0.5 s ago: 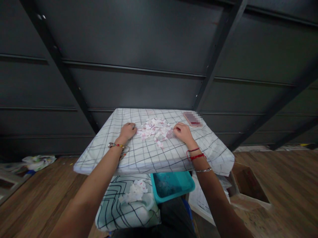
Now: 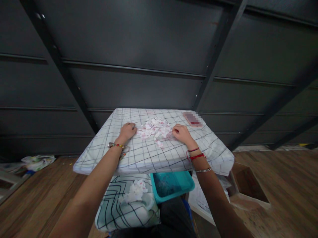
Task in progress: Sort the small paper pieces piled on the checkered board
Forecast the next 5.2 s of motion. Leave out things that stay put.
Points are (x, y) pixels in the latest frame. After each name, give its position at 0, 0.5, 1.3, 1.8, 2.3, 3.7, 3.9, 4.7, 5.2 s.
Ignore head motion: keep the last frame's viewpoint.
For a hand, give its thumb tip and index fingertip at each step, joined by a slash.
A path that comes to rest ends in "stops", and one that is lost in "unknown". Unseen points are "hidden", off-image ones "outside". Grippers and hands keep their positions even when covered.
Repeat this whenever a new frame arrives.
translucent pink plastic scraper: (169, 134) (166, 134) (165, 135) (167, 135) (166, 135) (165, 135) (166, 135) (168, 136) (169, 142)
right hand: (175, 131)/(174, 134) (172, 132)/(170, 135) (170, 132)/(170, 134) (171, 133)/(170, 135) (171, 133)/(170, 136) (170, 133)/(169, 136) (171, 132)/(169, 135) (173, 132)/(172, 136) (175, 138)/(175, 143)

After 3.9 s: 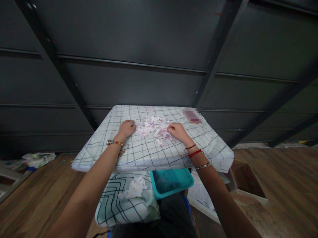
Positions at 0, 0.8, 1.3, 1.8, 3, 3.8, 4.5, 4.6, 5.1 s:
translucent pink plastic scraper: (165, 132) (167, 133) (169, 140) (167, 142) (167, 145) (171, 153) (168, 139) (166, 136) (163, 135)
right hand: (170, 129)/(169, 133) (172, 129)/(172, 134) (174, 135)/(175, 140) (173, 138)/(173, 143) (171, 140)/(171, 145) (173, 146)/(174, 151) (173, 133)/(172, 137) (171, 132)/(169, 135) (171, 134)/(166, 133)

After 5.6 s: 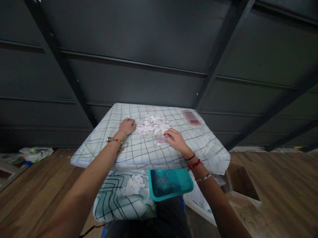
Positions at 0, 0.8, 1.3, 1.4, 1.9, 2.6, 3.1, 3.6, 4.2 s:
translucent pink plastic scraper: (161, 139) (164, 135) (168, 134) (168, 134) (169, 135) (169, 136) stops
right hand: (168, 137)/(164, 136) (171, 134)/(167, 133) (173, 133)/(170, 132) (174, 133)/(170, 132) (175, 132)/(172, 133) (175, 133)/(172, 134) stops

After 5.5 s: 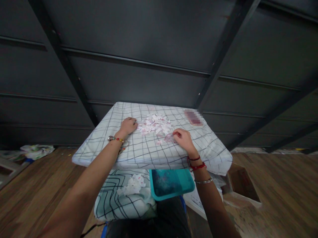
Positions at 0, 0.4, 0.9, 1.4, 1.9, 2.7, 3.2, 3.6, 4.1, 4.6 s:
right hand: (176, 136)/(173, 137) (176, 138)/(173, 140) (177, 138)/(173, 139) (177, 138)/(173, 138) (177, 137)/(173, 138) (177, 138)/(173, 138) (178, 138)/(175, 138) (176, 140)/(172, 140) stops

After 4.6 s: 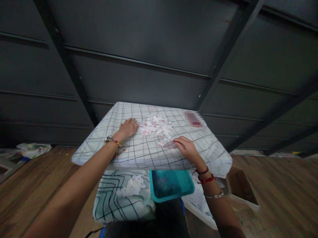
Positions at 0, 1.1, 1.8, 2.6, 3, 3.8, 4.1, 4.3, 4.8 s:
translucent pink plastic scraper: (169, 144) (171, 146) (172, 153) (175, 153) (166, 142) (168, 141) (167, 144) (167, 147) (153, 155)
left hand: (137, 124)/(135, 120) (134, 134)/(132, 129) stops
right hand: (176, 143)/(172, 143) (178, 145)/(173, 144) (179, 149)/(174, 149) (183, 151)/(178, 150) (172, 140)/(168, 139) (175, 140)/(171, 139) (174, 143)/(170, 142) (174, 146)/(170, 146) (160, 153)/(157, 153)

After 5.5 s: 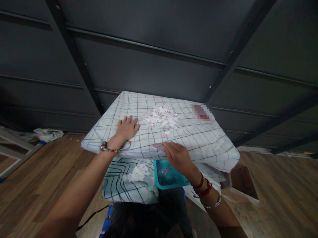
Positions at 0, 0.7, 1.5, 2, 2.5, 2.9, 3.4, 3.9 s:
translucent pink plastic scraper: (159, 145) (165, 138) (168, 133) (168, 137) (171, 145) (174, 148) (177, 147) (171, 130)
right hand: (165, 148)/(162, 147) (172, 141)/(168, 138) (175, 133)/(171, 132) (175, 135)/(171, 137) (178, 142)/(174, 144) (181, 146)/(177, 148) (185, 145)/(180, 145) (177, 131)/(174, 130)

